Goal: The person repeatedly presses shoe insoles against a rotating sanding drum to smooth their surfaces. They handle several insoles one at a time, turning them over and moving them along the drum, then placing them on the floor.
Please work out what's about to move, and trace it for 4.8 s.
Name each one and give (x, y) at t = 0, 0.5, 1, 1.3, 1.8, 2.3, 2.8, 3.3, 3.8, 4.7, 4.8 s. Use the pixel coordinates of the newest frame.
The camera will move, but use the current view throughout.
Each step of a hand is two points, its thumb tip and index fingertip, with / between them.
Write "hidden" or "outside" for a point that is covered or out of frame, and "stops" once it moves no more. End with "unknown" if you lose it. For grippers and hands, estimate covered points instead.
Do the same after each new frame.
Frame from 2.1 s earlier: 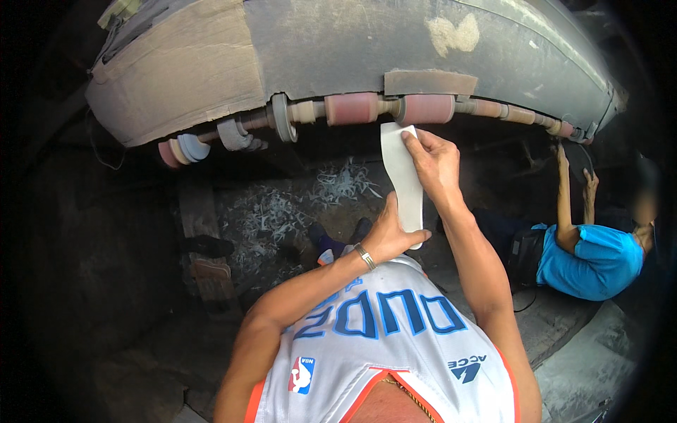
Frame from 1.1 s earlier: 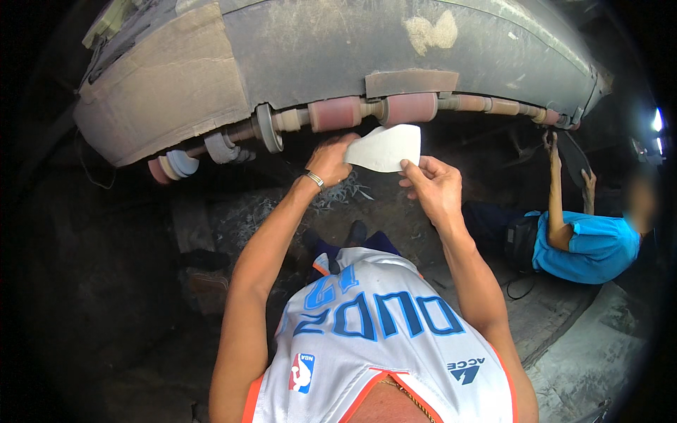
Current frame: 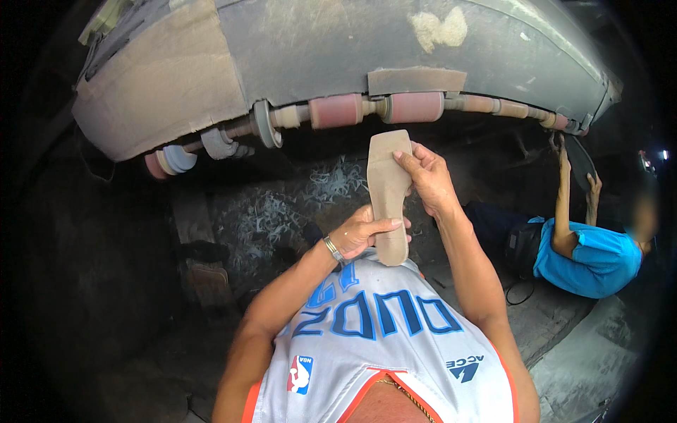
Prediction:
white and tan insole: (388, 196) (388, 195) (377, 185) (372, 178) (366, 150) (380, 147) (311, 237) (218, 299) stops
tan insole with brown stain: (207, 276) (207, 276) (207, 276) (207, 276) (207, 276) (207, 276) (207, 276) (207, 276) (207, 276) (289, 199) (314, 191)
left hand: (395, 224)/(402, 207) (399, 218)/(401, 197) (376, 221)/(382, 196) (353, 224)/(358, 208) (321, 162)/(324, 156) (338, 149)/(339, 143) (294, 243)/(309, 233) (234, 296)/(230, 294) (230, 265)/(229, 271) (280, 242)/(265, 209) (308, 241)/(293, 201)
right hand: (397, 153)/(391, 150) (400, 141)/(391, 144) (398, 144)/(393, 148) (399, 135)/(393, 141) (407, 144)/(400, 147) (424, 155)/(419, 151) (348, 198)/(346, 192) (335, 204)/(336, 205) (317, 215)/(314, 212) (282, 206)/(288, 191) (313, 192)/(311, 180)

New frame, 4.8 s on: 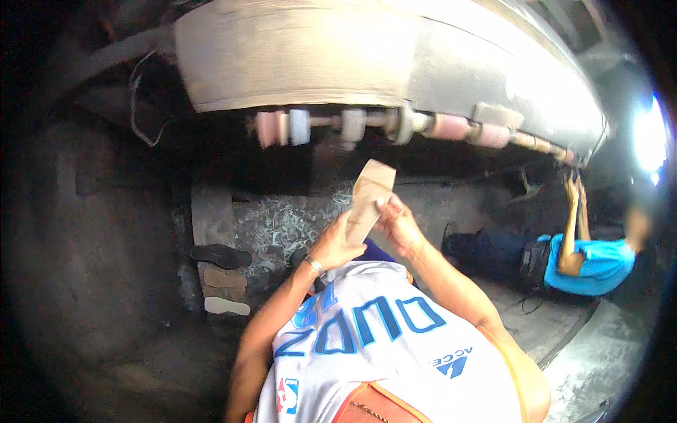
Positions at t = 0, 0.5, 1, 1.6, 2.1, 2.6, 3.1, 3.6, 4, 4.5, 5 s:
tan insole with brown stain: (367, 203) (457, 201) (466, 187) (455, 189) (449, 204) (456, 183) (450, 200) (472, 182) (466, 188) (468, 183) (457, 200)
left hand: (364, 249)/(349, 209) (471, 204)/(467, 204) (489, 182)/(481, 180) (478, 181)/(473, 178) (471, 204)/(466, 202) (475, 173)/(470, 172) (470, 201)/(466, 199) (486, 177)/(478, 173) (480, 188)/(474, 186) (483, 178)/(476, 178) (474, 196)/(470, 195)
right hand: (380, 201)/(373, 191) (494, 169)/(465, 157) (505, 155)/(471, 140) (507, 154)/(460, 138) (504, 169)/(460, 155) (503, 149)/(458, 134) (503, 170)/(461, 156) (510, 156)/(470, 141) (507, 162)/(466, 148) (509, 155)/(465, 140) (506, 166)/(458, 153)

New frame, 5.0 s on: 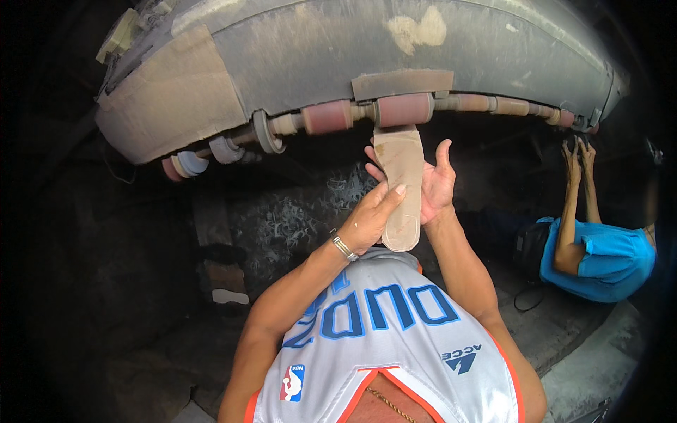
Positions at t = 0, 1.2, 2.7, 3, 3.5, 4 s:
tan insole with brown stain: (402, 186) (387, 163) (442, 162) (441, 193) (416, 153) (429, 185)
left hand: (403, 184)/(412, 180) (338, 153)/(341, 150) (385, 135)/(391, 130) (396, 142)/(405, 135) (369, 118)/(377, 114) (380, 136)/(386, 128)
right hand: (457, 139)/(386, 133) (421, 152)/(415, 148) (487, 164)/(478, 156) (479, 230)/(477, 212) (451, 160)/(445, 148) (475, 204)/(465, 186)

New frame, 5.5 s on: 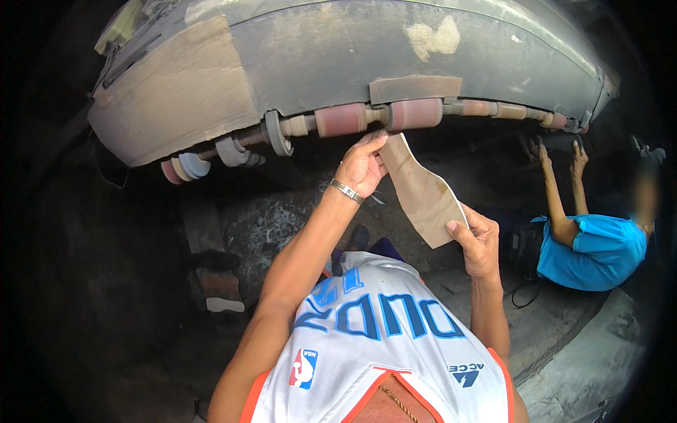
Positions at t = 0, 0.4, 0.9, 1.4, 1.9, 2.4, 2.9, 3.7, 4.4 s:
tan insole with brown stain: (419, 191) (411, 202) (398, 202) (396, 204) (386, 203) (383, 201) (371, 165) (371, 145) (369, 143)
left hand: (383, 136)/(387, 130) (395, 142)/(402, 135) (387, 145)/(393, 140) (391, 142)/(398, 136) (396, 167)/(381, 146) (397, 189)/(382, 152) (375, 180)/(377, 137) (363, 157)/(365, 125) (365, 137)/(375, 132)
right hand: (450, 230)/(445, 206) (426, 263)/(426, 236) (396, 163)/(392, 149) (399, 159)/(392, 146) (394, 149)/(388, 146) (391, 144)/(387, 147) (396, 152)/(395, 147) (395, 142)/(391, 139) (392, 140)/(386, 138)

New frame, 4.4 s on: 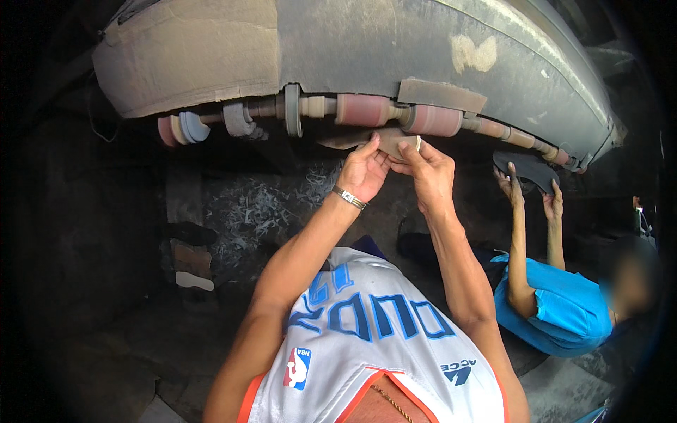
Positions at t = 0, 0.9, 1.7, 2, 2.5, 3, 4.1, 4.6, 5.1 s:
tan insole with brown stain: (379, 141) (398, 143) (403, 149) (400, 145) (415, 155) (410, 150) (431, 169) (418, 207) (413, 201)
left hand: (375, 134)/(386, 131) (381, 129)/(392, 128) (360, 121)/(376, 120) (344, 109)/(357, 105) (374, 132)/(381, 127) (361, 124)/(372, 120) (388, 141)/(398, 137) (408, 163)/(413, 152) (397, 149)/(403, 140)
right hand: (405, 143)/(397, 139) (404, 146)/(402, 136) (413, 162)/(415, 145) (417, 160)/(419, 144) (443, 181)/(444, 161) (438, 170)/(438, 152) (467, 209)/(466, 188) (446, 227)/(441, 202) (422, 152)/(412, 148)

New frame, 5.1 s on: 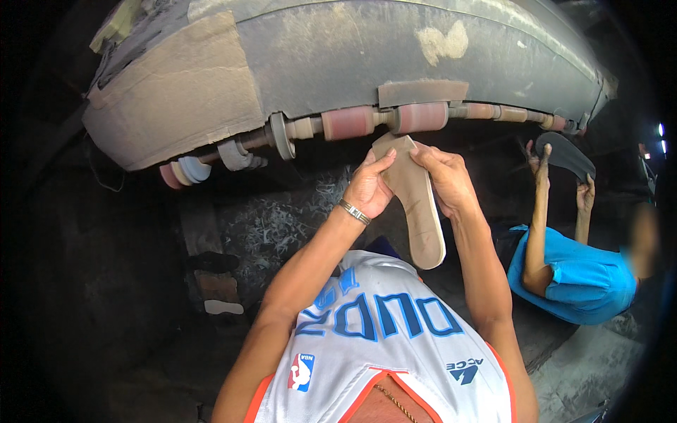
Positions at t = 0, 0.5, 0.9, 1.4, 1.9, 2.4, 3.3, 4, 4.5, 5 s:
tan insole with brown stain: (416, 198) (401, 202) (391, 196) (382, 183) (364, 168) (384, 156) (404, 157) (444, 208) (407, 205) (374, 189)
left hand: (391, 150)/(396, 140) (413, 162)/(420, 147) (411, 212)/(372, 165) (365, 221)/(361, 173) (336, 180)/(326, 151) (335, 146)/(338, 140) (353, 128)/(360, 122) (411, 153)/(420, 144) (410, 199)/(412, 188) (347, 219)/(352, 205)
right hand: (415, 149)/(406, 147) (422, 178)/(419, 166) (390, 142)/(384, 150) (415, 153)/(408, 153) (397, 147)/(390, 148) (419, 150)/(411, 150) (432, 167)/(427, 165) (466, 262)/(461, 248) (397, 146)/(390, 152) (405, 144)/(398, 149)

